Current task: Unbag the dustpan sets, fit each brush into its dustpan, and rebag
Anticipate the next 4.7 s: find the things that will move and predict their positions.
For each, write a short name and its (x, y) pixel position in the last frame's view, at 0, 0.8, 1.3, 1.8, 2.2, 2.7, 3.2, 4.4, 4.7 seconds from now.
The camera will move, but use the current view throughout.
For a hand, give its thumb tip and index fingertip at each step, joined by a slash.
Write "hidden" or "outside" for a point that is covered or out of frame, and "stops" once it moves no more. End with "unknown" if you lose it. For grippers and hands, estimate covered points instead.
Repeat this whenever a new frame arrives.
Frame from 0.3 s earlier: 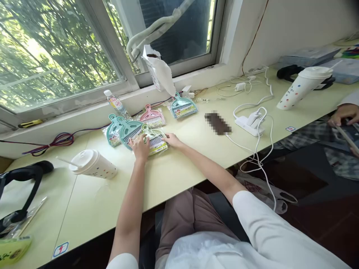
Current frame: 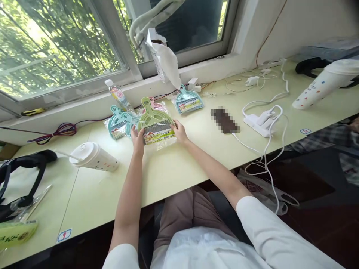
green dustpan: (153, 123) (155, 124) (157, 127) (166, 126) (169, 130) (165, 145) (166, 146) (165, 145) (165, 143)
green brush with grey bristles: (154, 126) (158, 127) (161, 128) (170, 126) (173, 130) (168, 147) (169, 148) (167, 145) (167, 145)
colourful paper label card: (158, 135) (166, 131) (170, 130) (177, 127) (179, 131) (195, 140) stops
clear plastic bag: (155, 131) (158, 128) (150, 130) (137, 129) (121, 133) (126, 132) stops
black smartphone: (225, 121) (225, 121) (225, 121) (225, 121) (225, 121) (225, 121) (224, 119) (218, 150) (214, 152)
left hand: (143, 128)/(139, 125) (143, 127)/(149, 125) (131, 124)/(139, 125) (130, 127)/(130, 129) (152, 129)/(137, 118) (169, 149)/(168, 143) (172, 140)/(171, 134) (166, 136)/(168, 134) (149, 132)/(152, 129)
right hand: (169, 124)/(168, 120) (164, 127)/(168, 128) (166, 127)/(172, 121) (172, 126)/(176, 118) (174, 131)/(177, 124) (201, 129)/(206, 114) (220, 128)/(241, 115) (236, 160)/(241, 140) (226, 171)/(235, 151)

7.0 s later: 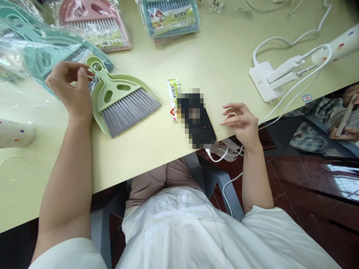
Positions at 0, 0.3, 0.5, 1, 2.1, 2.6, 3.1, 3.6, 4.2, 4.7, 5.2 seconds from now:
left hand: (81, 75)/(88, 68) (82, 75)/(90, 68) (82, 75)/(90, 68) (83, 75)/(90, 69) (95, 78)/(91, 71) stops
right hand: (224, 120)/(217, 121) (221, 123)/(215, 134) (221, 122)/(214, 133) (228, 117)/(224, 118) (212, 119)/(218, 117) (211, 121)/(217, 119) (216, 114)/(220, 115) (214, 117)/(220, 117) (212, 111)/(218, 111) (211, 113)/(220, 117) (210, 117)/(216, 115)

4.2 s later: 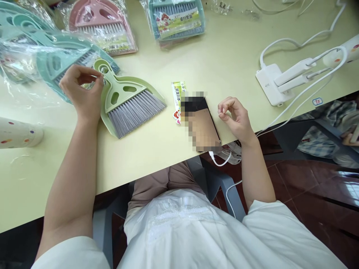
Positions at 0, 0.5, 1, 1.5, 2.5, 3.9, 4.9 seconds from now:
right hand: (217, 115)/(223, 115) (216, 116)/(225, 120) (215, 121)/(221, 118) (214, 121)/(221, 120) (214, 118)/(222, 119) (214, 121)/(217, 121) (222, 116)/(209, 111)

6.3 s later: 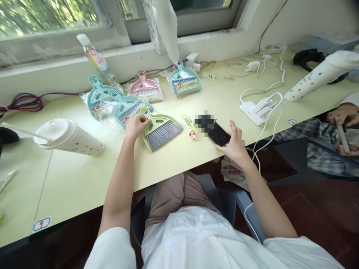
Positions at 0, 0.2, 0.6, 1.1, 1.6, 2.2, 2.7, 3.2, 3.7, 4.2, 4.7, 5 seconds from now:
green dustpan: (159, 129) (160, 129) (159, 117) (155, 124) (155, 126) (175, 125) (176, 124) (175, 125) (163, 113) (155, 109) (149, 105) (144, 104)
green brush with grey bristles: (162, 132) (162, 132) (163, 122) (191, 114) (192, 119) (181, 121) (181, 120) (180, 121) (165, 117) (159, 111) (154, 107) (151, 107)
colourful paper label card: (190, 128) (190, 128) (190, 128) (190, 128) (190, 128) (190, 128) (190, 128) (190, 128) (190, 128) (195, 123) (187, 137) (163, 101)
black smartphone: (215, 132) (221, 117) (224, 116) stops
left hand: (150, 121)/(146, 125) (150, 120)/(147, 123) (149, 110)/(148, 113) (138, 113)/(138, 122) (140, 117)/(140, 124) (151, 122)/(156, 114) (153, 121)/(161, 115) (156, 118)/(161, 120) (157, 110)/(157, 106) (155, 113)/(150, 108) (149, 112)/(145, 110) (150, 113)/(144, 109)
right hand: (216, 144)/(231, 120) (218, 126)/(231, 108) (151, 115)/(156, 112) (177, 105)/(183, 106) (183, 110)/(187, 107) (168, 121)/(169, 119) (169, 116)/(169, 114) (168, 118)/(168, 115) (158, 104)/(162, 104) (190, 136)/(190, 126) (183, 137)/(179, 136) (163, 101)/(161, 94)

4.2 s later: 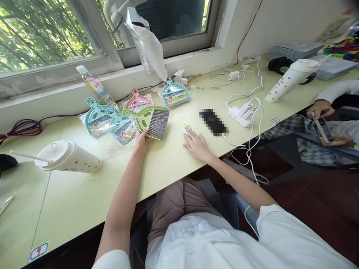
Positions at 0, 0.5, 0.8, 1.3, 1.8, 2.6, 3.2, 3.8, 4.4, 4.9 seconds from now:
green dustpan: (149, 121) (143, 119) (139, 118) (143, 119) (140, 118) (150, 113) (148, 117) (145, 125) (137, 120) (150, 117)
green brush with grey bristles: (154, 123) (149, 119) (145, 120) (148, 120) (146, 120) (155, 114) (153, 117) (150, 125) (142, 122) (154, 119)
colourful paper label card: (187, 131) (179, 144) (149, 113) (150, 119) (146, 117) (156, 113) (155, 116) (151, 121) (143, 119) (152, 117)
clear plastic bag: (112, 137) (112, 137) (112, 137) (112, 137) (112, 137) (114, 129) (120, 130) (112, 121) (116, 107) (137, 109)
left hand: (149, 125)/(145, 121) (143, 125)/(140, 123) (144, 125)/(139, 122) (151, 129)/(142, 121) (148, 129)/(140, 122) (128, 137)/(132, 131) (131, 136)/(131, 131) (113, 130)/(113, 128) (102, 125)/(88, 124) (143, 124)/(146, 123)
right hand: (184, 143)/(183, 134) (178, 144)/(174, 144) (155, 114)/(153, 108) (151, 120)/(154, 113) (151, 121)/(150, 120) (161, 117)/(161, 114) (159, 120)/(158, 116) (156, 123)/(155, 119) (147, 123)/(149, 121) (157, 121)/(159, 120)

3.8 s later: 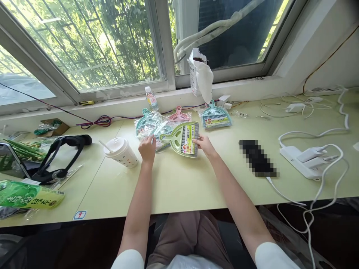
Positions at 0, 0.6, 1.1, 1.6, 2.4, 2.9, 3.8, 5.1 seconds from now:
green dustpan: (181, 139) (176, 134) (188, 133) (184, 132) (184, 127) (186, 129) (182, 128) (173, 126)
green brush with grey bristles: (185, 140) (180, 135) (190, 135) (186, 135) (187, 130) (188, 131) (184, 131) (175, 128)
colourful paper label card: (190, 140) (184, 138) (192, 136) (188, 137) (190, 132) (191, 134) (186, 135) (177, 132)
clear plastic bag: (157, 129) (165, 120) (180, 125) (179, 128) (183, 127) (185, 130) (182, 130) (173, 129)
left hand: (155, 137)/(155, 134) (149, 132)/(140, 128) (180, 139)/(183, 137) (176, 139)/(180, 138) (185, 141)/(187, 138) (190, 144)/(185, 137) (177, 138)/(176, 136) (173, 138)/(166, 132)
right hand: (191, 140)/(191, 136) (184, 139)/(186, 136) (193, 138)/(195, 138) (188, 139)/(191, 138) (190, 134)/(193, 133) (191, 135)/(195, 134) (187, 138)/(189, 133) (198, 133)/(200, 129)

